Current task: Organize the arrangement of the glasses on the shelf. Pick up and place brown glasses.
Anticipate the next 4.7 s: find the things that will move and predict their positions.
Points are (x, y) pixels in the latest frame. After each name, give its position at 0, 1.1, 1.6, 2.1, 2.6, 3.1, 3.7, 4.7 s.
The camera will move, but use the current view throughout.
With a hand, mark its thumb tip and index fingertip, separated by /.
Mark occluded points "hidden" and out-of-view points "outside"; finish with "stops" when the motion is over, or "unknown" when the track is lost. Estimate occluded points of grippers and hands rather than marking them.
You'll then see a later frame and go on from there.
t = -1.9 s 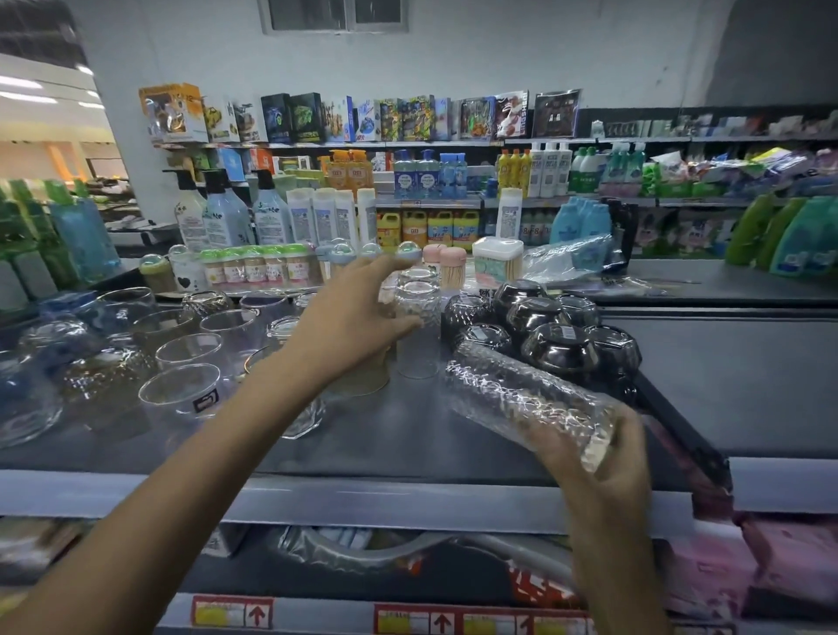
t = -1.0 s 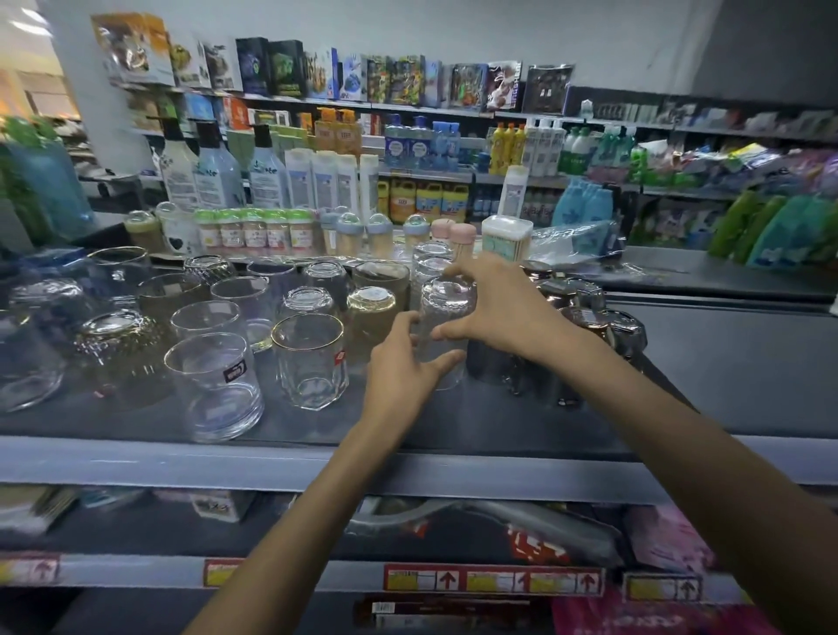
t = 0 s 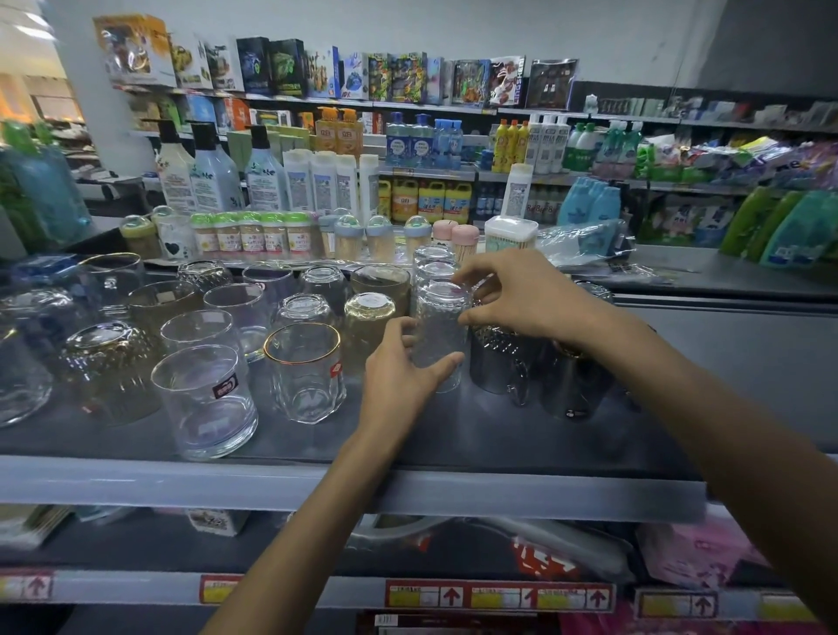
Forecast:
tall textured clear glass: (441, 335) (443, 335) (445, 322) (447, 310) stops
amber glass tumbler: (368, 327) (368, 327) (368, 327) (368, 327) (365, 345) (401, 362) (415, 356) (441, 362)
amber glass tumbler: (381, 284) (381, 284) (381, 284) (381, 284) (381, 284) (381, 284) (383, 293) (369, 257)
left hand: (460, 356)/(416, 324) (450, 361)/(415, 326) (372, 410)/(371, 384) (342, 416)/(353, 393) (334, 420)/(320, 356) (404, 407)/(370, 298) (399, 268)/(392, 277) (368, 255)/(356, 255)
right hand: (458, 322)/(453, 283) (444, 320)/(431, 270) (417, 358)/(395, 336) (357, 346)/(363, 309) (335, 362)/(351, 292) (436, 364)/(421, 343) (426, 375)/(432, 347) (465, 406)/(432, 348)

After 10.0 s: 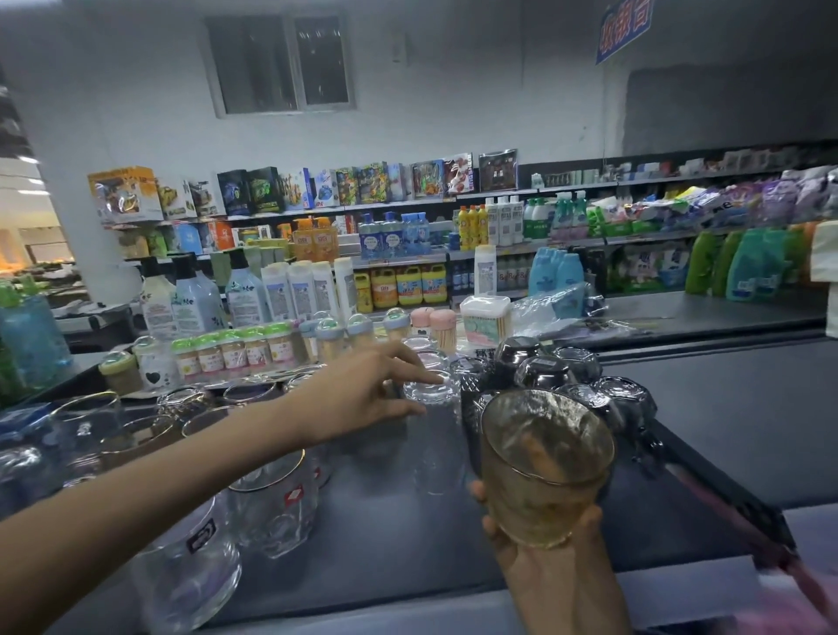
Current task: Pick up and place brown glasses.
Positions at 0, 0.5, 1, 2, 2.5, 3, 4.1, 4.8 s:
amber glass tumbler: hidden hidden (520, 466) (467, 447) (335, 351) (358, 406) (355, 443) (370, 437)
amber glass tumbler: hidden (376, 431) (379, 414) (353, 404) stops
left hand: (425, 409)/(445, 378) (427, 406)/(441, 371) (397, 376)/(422, 359) (358, 357)/(363, 338) (347, 423)/(331, 334) (360, 434)/(343, 403) (352, 423)/(355, 386) (375, 432)/(359, 399)

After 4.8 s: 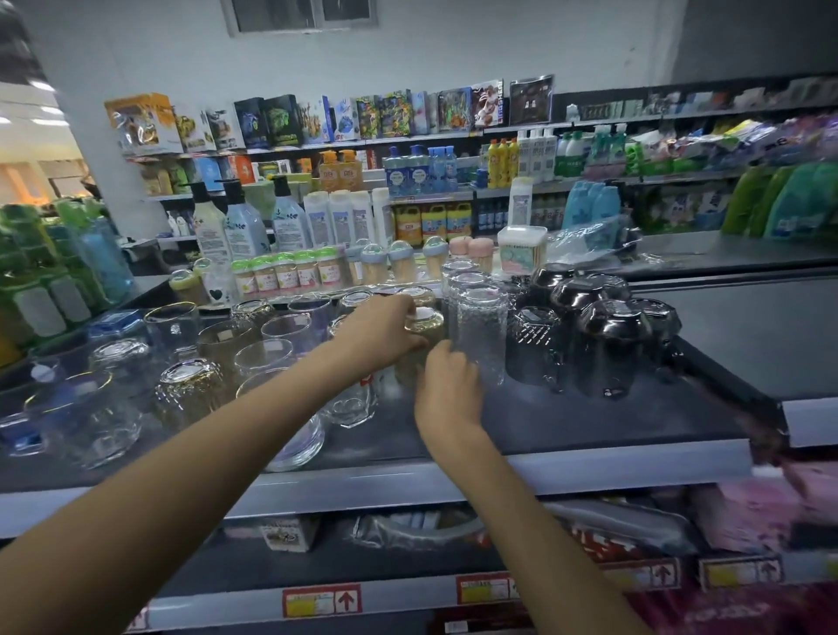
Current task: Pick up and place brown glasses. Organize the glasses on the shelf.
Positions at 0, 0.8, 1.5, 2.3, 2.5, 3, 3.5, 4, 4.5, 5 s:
gold-rimmed faceted clear glass: (351, 397) (351, 397) (362, 374) (416, 381) (481, 371) (473, 365) (465, 359) (386, 383) (353, 380) (349, 384)
round clear glass with dark label: (288, 429) (288, 429) (288, 429) (312, 409) (385, 400) (508, 386) (520, 391) (531, 396) stops
left hand: (426, 338)/(410, 311) (409, 326)/(404, 311) (356, 380)/(358, 376) (354, 423)/(286, 386) (426, 417)/(364, 371) (555, 408)/(505, 363) (401, 397)/(385, 356) (332, 367)/(351, 351) (347, 417)/(314, 353) (343, 420)/(321, 374)
right hand: (446, 363)/(454, 348) (436, 363)/(437, 357) (338, 415)/(366, 362) (393, 441)/(427, 368) (448, 427)/(491, 360) unknown

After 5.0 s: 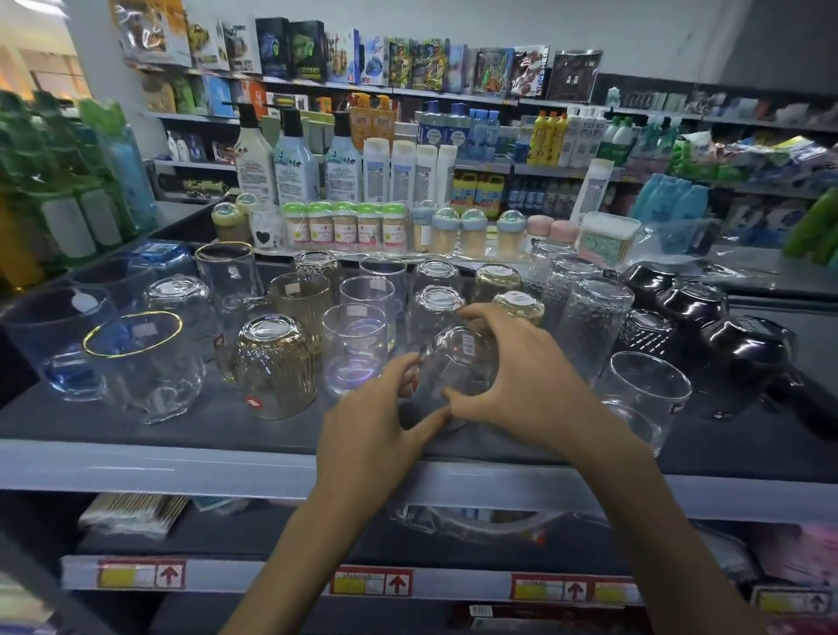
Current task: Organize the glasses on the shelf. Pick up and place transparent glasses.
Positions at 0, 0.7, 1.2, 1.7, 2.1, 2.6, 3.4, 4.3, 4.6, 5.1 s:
left hand: (452, 411)/(425, 354) (475, 407)/(433, 329) (468, 402)/(437, 330) (469, 403)/(437, 330) (471, 404)/(437, 328) (470, 395)/(408, 324) (447, 388)/(418, 330) (451, 378)/(420, 332) (449, 376)/(420, 330) (442, 394)/(421, 381)
right hand: (442, 397)/(455, 312) (448, 297)/(438, 280) (446, 318)/(440, 291) (443, 317)/(448, 289) (448, 325)/(445, 279) (464, 307)/(464, 274) (446, 357)/(477, 321) (454, 372)/(484, 318) (457, 369)/(486, 320) (474, 386)/(499, 333)

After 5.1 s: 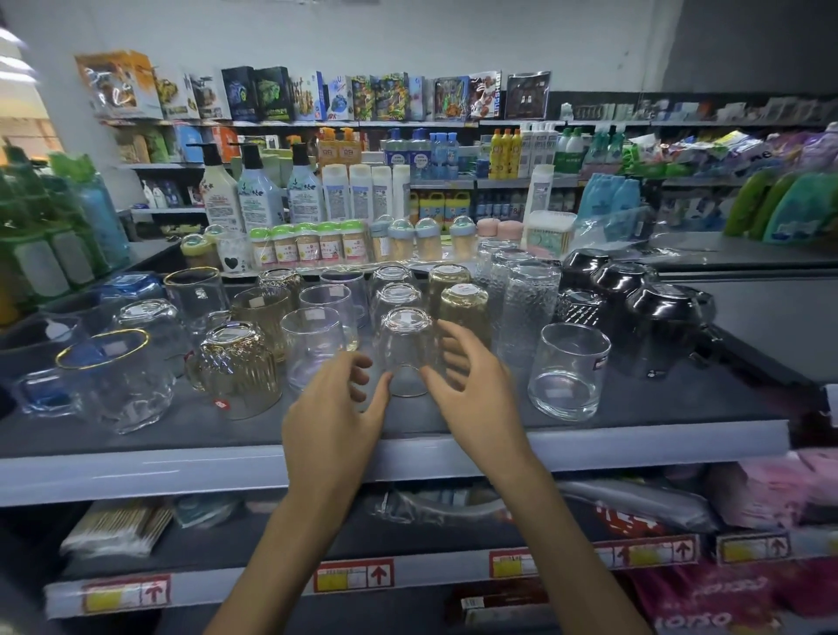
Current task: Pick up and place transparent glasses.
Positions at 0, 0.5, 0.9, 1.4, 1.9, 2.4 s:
round clear glass with dark label: (570, 372) (570, 372) (566, 371) (531, 370) stops
left hand: (391, 375)/(372, 366) (561, 386)/(538, 350) (546, 380)/(538, 345) (446, 386)/(453, 364) (407, 360)/(384, 307) (405, 352)/(392, 309)
right hand: (421, 366)/(441, 317) (587, 375)/(607, 364) (559, 392)/(602, 338) (521, 398)/(563, 344) (425, 366)/(443, 312) (419, 378)/(434, 308)

